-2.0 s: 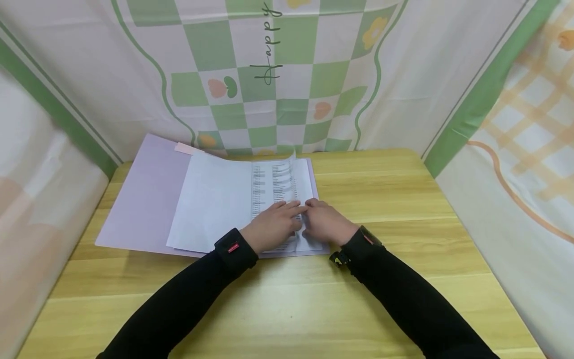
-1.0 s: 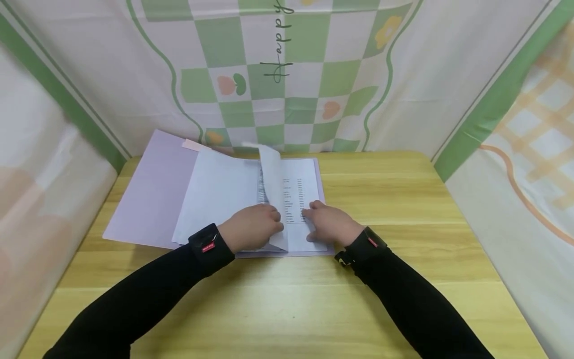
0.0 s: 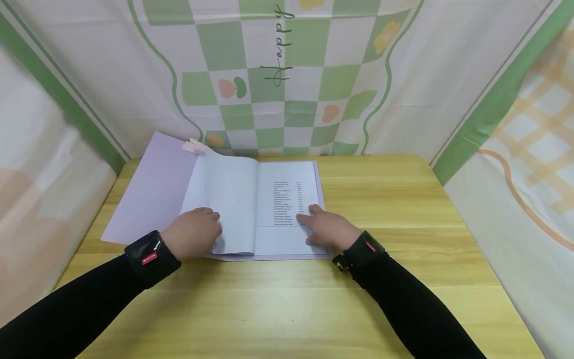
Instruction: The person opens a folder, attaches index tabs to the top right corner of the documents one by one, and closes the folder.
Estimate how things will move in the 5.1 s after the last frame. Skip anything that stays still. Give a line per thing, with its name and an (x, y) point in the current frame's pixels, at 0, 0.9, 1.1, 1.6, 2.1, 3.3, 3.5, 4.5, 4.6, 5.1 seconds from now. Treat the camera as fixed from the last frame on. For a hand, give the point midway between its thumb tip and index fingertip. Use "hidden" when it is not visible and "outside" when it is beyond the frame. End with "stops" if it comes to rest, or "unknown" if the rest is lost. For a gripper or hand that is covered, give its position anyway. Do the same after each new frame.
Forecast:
left hand: (217, 239) (269, 235) (267, 238) (260, 245) (258, 254) (258, 252) (259, 252) (258, 254) (258, 255) (262, 262)
right hand: (312, 230) (312, 231) (311, 231) (308, 228) (263, 223) (268, 187) (268, 183) (268, 171) (268, 171) (267, 185)

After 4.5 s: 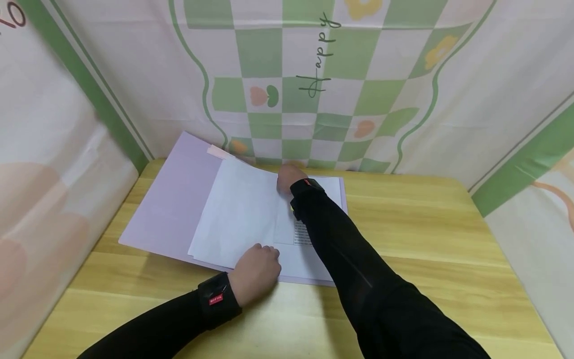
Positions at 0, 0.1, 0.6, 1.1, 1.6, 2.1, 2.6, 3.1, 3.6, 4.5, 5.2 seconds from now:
pink index tab pad: hidden hidden hidden hidden hidden (387, 293) (384, 293) (381, 294) (368, 280) (326, 267) (322, 270)
left hand: (277, 272) (277, 274) (281, 282) (280, 286) (280, 291) (282, 290) (282, 293) (283, 296) (300, 287) (336, 266) (333, 271)
right hand: (290, 181) (291, 181) (289, 196) (288, 232) (289, 259) (321, 303) (403, 298) (398, 299) (383, 291) (339, 282) (336, 285)

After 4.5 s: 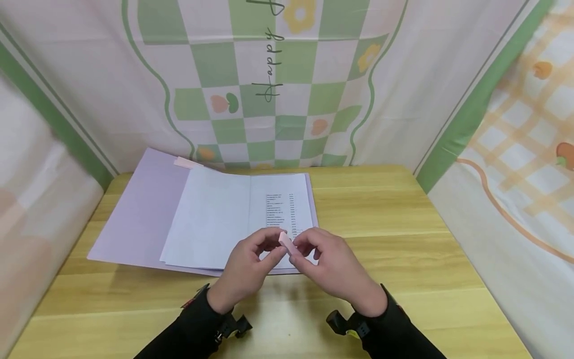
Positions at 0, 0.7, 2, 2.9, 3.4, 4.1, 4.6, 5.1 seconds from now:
pink index tab pad: (289, 244) (285, 247) (290, 251) (285, 250) (285, 254) (346, 282) (368, 292) (373, 291)
single pink index tab: hidden hidden hidden (294, 252) (309, 239) (356, 227) (365, 220) (361, 222)
left hand: (297, 242) (295, 246) (303, 254) (293, 251) (292, 246) (343, 293) (373, 293) (378, 299)
right hand: (301, 256) (299, 258) (303, 259) (307, 257) (324, 247) (371, 234) (383, 228) (380, 230)

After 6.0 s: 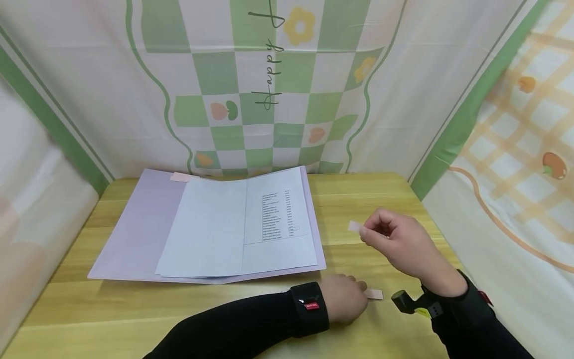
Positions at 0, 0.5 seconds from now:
single pink index tab: (356, 227) (353, 204)
left hand: (366, 311) (345, 251)
right hand: (373, 234) (371, 214)

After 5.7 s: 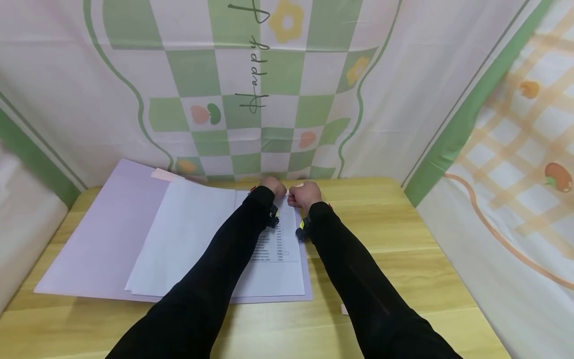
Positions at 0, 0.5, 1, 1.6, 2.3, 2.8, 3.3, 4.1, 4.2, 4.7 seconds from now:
left hand: (288, 192) (291, 191) (290, 191) (289, 191) (290, 192) (289, 193) (289, 199) (291, 210) (290, 212) (260, 263)
right hand: (302, 190) (303, 189) (302, 189) (300, 193) (305, 195) (305, 196) (322, 205) (286, 279) (286, 279) (295, 278)

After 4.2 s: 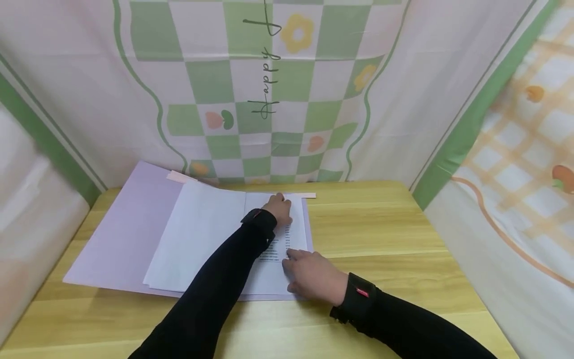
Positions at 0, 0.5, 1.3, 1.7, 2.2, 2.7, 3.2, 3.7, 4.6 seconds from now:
purple folder: (206, 238) (206, 238) (221, 246) stops
white printed pages with pink tabs: (198, 238) (198, 238) (198, 238) (198, 238) (222, 246) (220, 247) (218, 245) (225, 237) (252, 234)
left hand: (299, 213) (270, 262) (120, 261) (125, 252) (124, 254) stops
right hand: (296, 278) (304, 277) (315, 274) (254, 282) (228, 299) (229, 294) (225, 288) (220, 276) (270, 248)

